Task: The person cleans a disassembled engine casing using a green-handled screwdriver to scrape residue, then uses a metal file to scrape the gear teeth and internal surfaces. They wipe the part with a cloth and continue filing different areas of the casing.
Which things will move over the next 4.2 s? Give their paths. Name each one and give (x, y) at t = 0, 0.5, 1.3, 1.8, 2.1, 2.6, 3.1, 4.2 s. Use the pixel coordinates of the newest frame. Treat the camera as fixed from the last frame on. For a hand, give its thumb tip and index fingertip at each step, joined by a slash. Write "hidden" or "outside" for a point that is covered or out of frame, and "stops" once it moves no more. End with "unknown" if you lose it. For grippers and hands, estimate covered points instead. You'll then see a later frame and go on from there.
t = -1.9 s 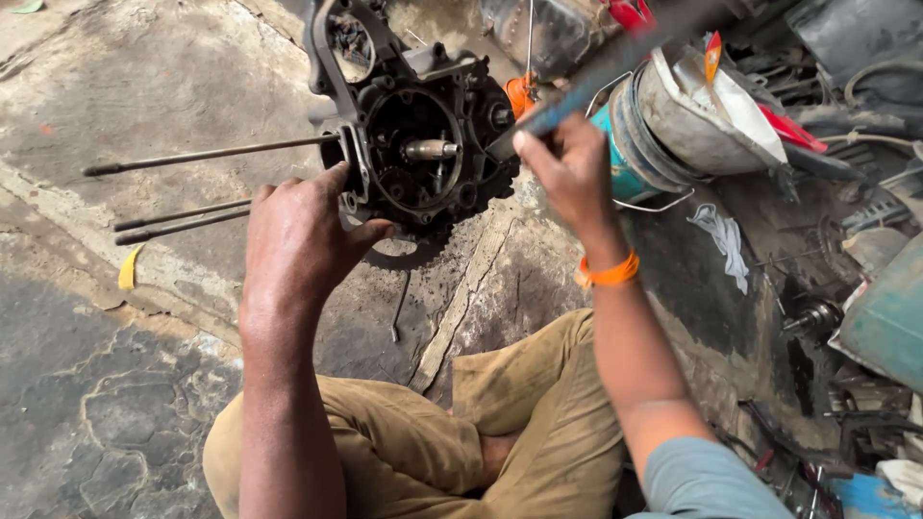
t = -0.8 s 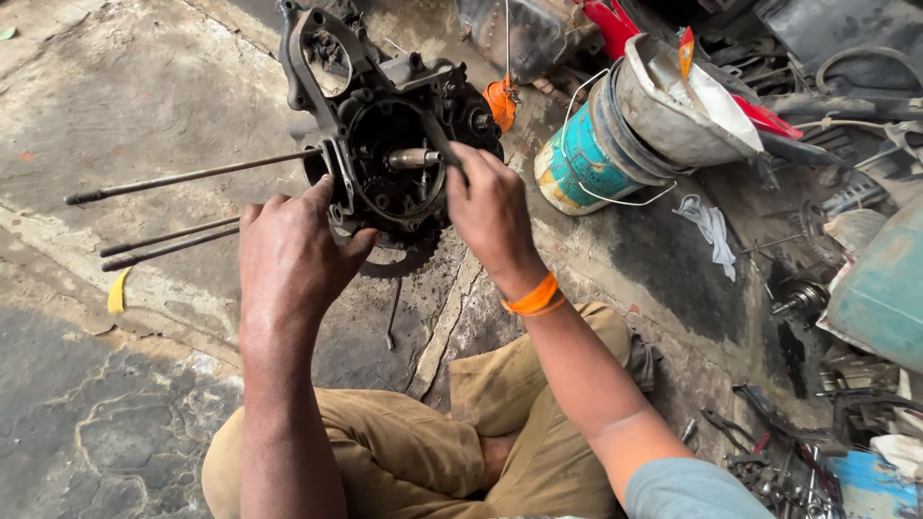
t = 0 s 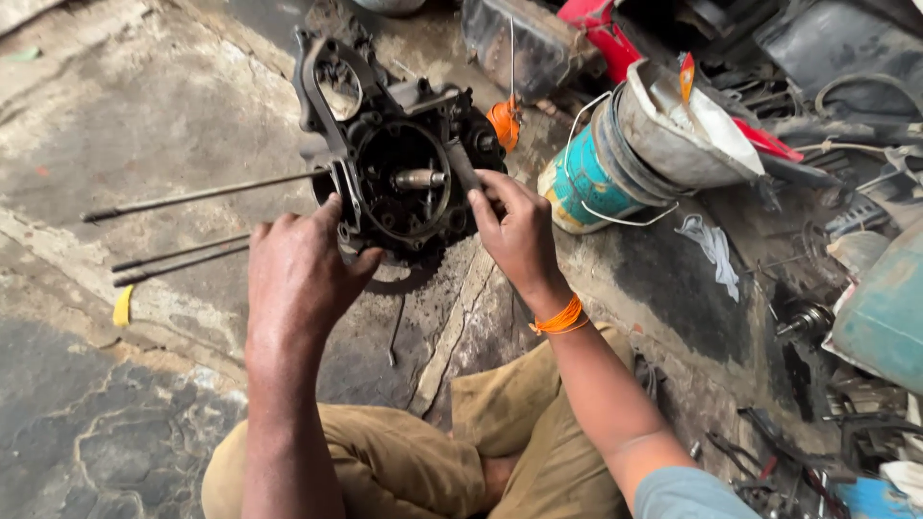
flat blue-gray metal blade: (498, 238) (480, 222) (472, 211) (481, 223) (488, 229) (480, 214) (477, 211) (482, 182)
right hand: (476, 187)/(478, 166) (463, 175)/(461, 154) (454, 170)/(455, 151) (460, 170)/(460, 156) (466, 174)/(466, 159) (452, 158)/(453, 145) (446, 154)/(449, 148) (434, 140)/(443, 141)

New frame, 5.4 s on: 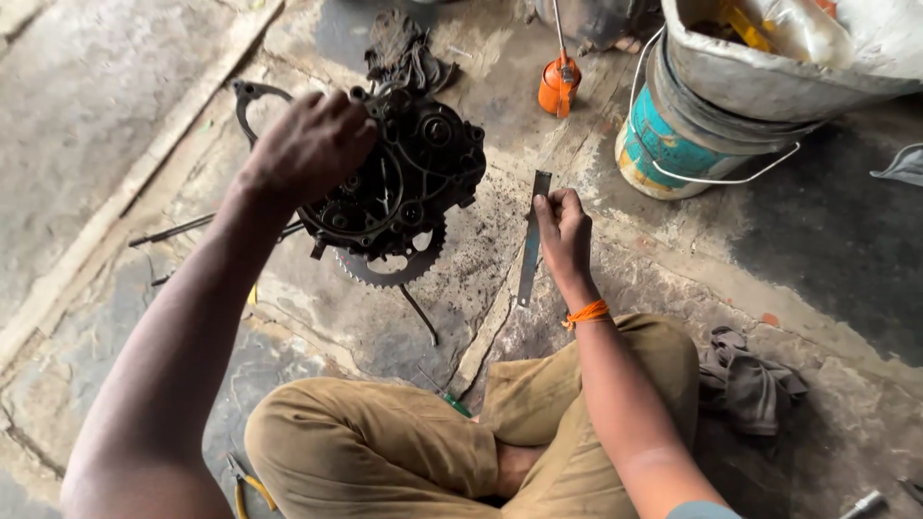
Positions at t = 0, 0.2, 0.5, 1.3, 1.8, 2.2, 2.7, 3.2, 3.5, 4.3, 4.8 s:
black engine casing with long studs: (387, 166) (382, 159) (383, 145) (375, 181) (373, 184) (373, 184) (368, 172) (369, 181) (371, 186) (367, 189) (353, 186)
flat blue-gray metal blade: (534, 239) (533, 241) (529, 245) (511, 268) (506, 271) (506, 272) (507, 278) (517, 262) (518, 269) (522, 259) (571, 264)
left hand: (353, 126)/(361, 123) (352, 124)/(359, 125) (352, 109)/(367, 94) (347, 169)/(347, 145) (325, 167)/(334, 150) (332, 166)/(358, 149) (348, 143)/(355, 131) (342, 159)/(341, 155) (335, 161)/(348, 150) (274, 149)/(246, 134) (231, 159)/(197, 131)
right hand: (539, 198)/(545, 207) (537, 201)/(543, 209) (530, 204)/(535, 213) (504, 229)/(512, 240) (499, 228)/(508, 237) (499, 231)/(507, 239) (500, 235)/(509, 241) (511, 225)/(516, 232) (509, 226)/(515, 232) (526, 216)/(531, 213) (586, 213)/(581, 201)

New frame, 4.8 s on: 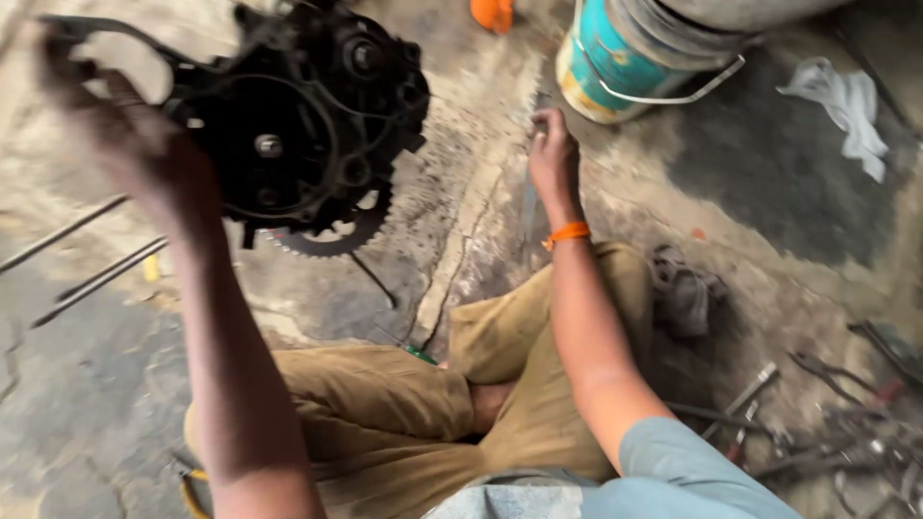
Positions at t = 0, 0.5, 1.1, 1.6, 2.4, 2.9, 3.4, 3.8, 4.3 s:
black engine casing with long studs: (286, 115) (318, 130) (317, 105) (291, 92) (279, 92) (284, 94) (279, 95) (263, 101) (262, 102)
flat blue-gray metal blade: (531, 187) (494, 176) (568, 91) (363, 136) (314, 211) (291, 211) (270, 205) (334, 156) (366, 58)
left hand: (111, 87)/(49, 47) (156, 96)/(146, 84) (188, 111)/(135, 52) (184, 95)/(119, 42) (177, 100)/(110, 49) (182, 103)/(114, 50) (181, 104)/(112, 53) (172, 103)/(100, 47) (174, 100)/(103, 46)
right hand: (542, 131)/(536, 119) (508, 128)/(511, 116) (500, 90)/(506, 76) (282, 89)/(285, 85) (242, 131)/(239, 126) (247, 136)/(247, 131) (244, 143)/(244, 139) (246, 124)/(245, 115) (257, 74)/(262, 58)

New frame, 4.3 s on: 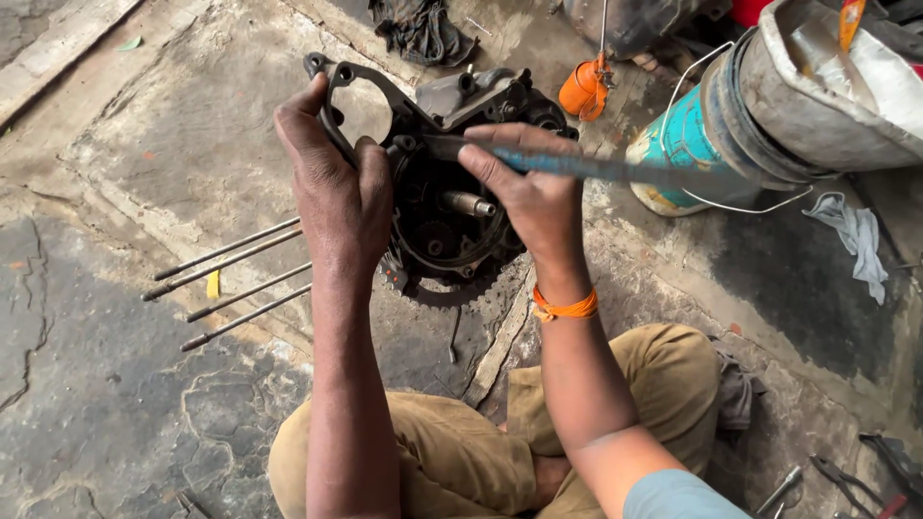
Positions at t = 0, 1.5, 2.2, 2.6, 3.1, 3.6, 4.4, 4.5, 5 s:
black engine casing with long studs: (450, 173) (465, 174) (460, 180) (462, 179) (476, 176) stops
flat blue-gray metal blade: (591, 169) (593, 178) (584, 181) (581, 190) (582, 193) (582, 198) (580, 194) (575, 192) (571, 189)
left hand: (359, 149)/(320, 86) (362, 151)/(327, 84) (359, 152)/(324, 90) (363, 153)/(327, 87) (431, 164)/(401, 155) (418, 177)/(416, 164) (330, 124)/(301, 122) (333, 126)/(276, 111) (394, 137)/(317, 106)
right hand: (469, 152)/(474, 136) (471, 154)/(473, 148) (470, 163)/(471, 155) (469, 165)/(470, 157) (480, 155)/(475, 150) (490, 157)/(480, 155) (487, 157)/(481, 144) (484, 157)/(479, 143) (478, 157)/(475, 145)

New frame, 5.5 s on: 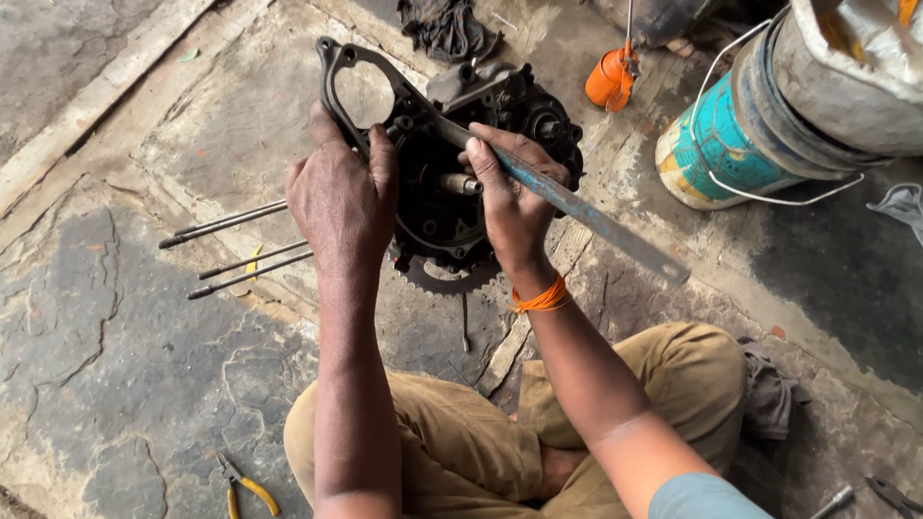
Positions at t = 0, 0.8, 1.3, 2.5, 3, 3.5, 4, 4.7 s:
black engine casing with long studs: (457, 159) (450, 161) (448, 160) (451, 158) (448, 157) (447, 159) (470, 166) (474, 177)
flat blue-gray metal blade: (560, 198) (558, 178) (553, 174) (549, 175) (546, 192) (551, 161) (569, 203) (561, 209)
left hand: (377, 131)/(312, 107) (374, 131)/(308, 107) (373, 131)/(305, 104) (374, 130)/(305, 101) (373, 128)/(307, 100) (371, 128)/(306, 100) (408, 137)/(397, 126) (391, 128)/(383, 136)
right hand: (473, 144)/(471, 129) (460, 146)/(458, 132) (458, 147)/(457, 134) (453, 148)/(449, 135) (464, 140)/(463, 126) (462, 142)/(459, 127) (501, 145)/(489, 137) (490, 152)/(480, 147)

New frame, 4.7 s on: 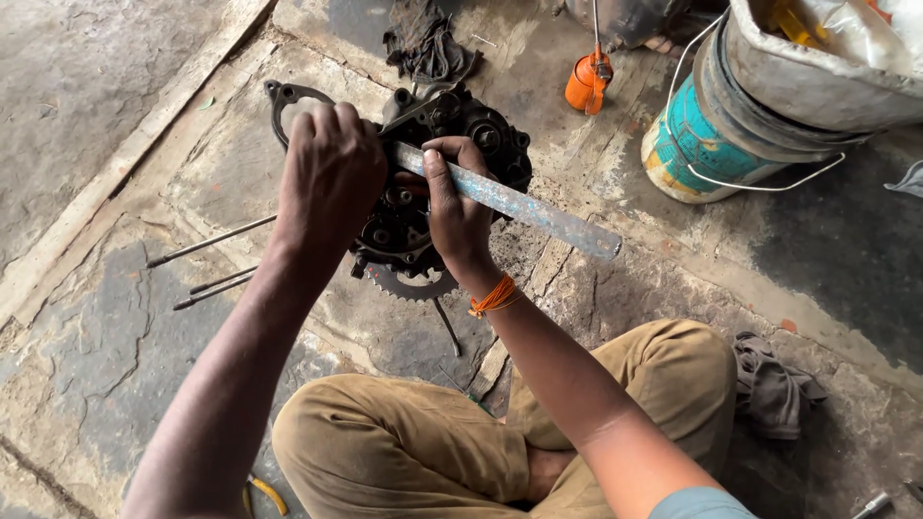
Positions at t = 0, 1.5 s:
black engine casing with long studs: (418, 176) (371, 167)
left hand: (348, 142)/(341, 149) (315, 149)/(248, 111)

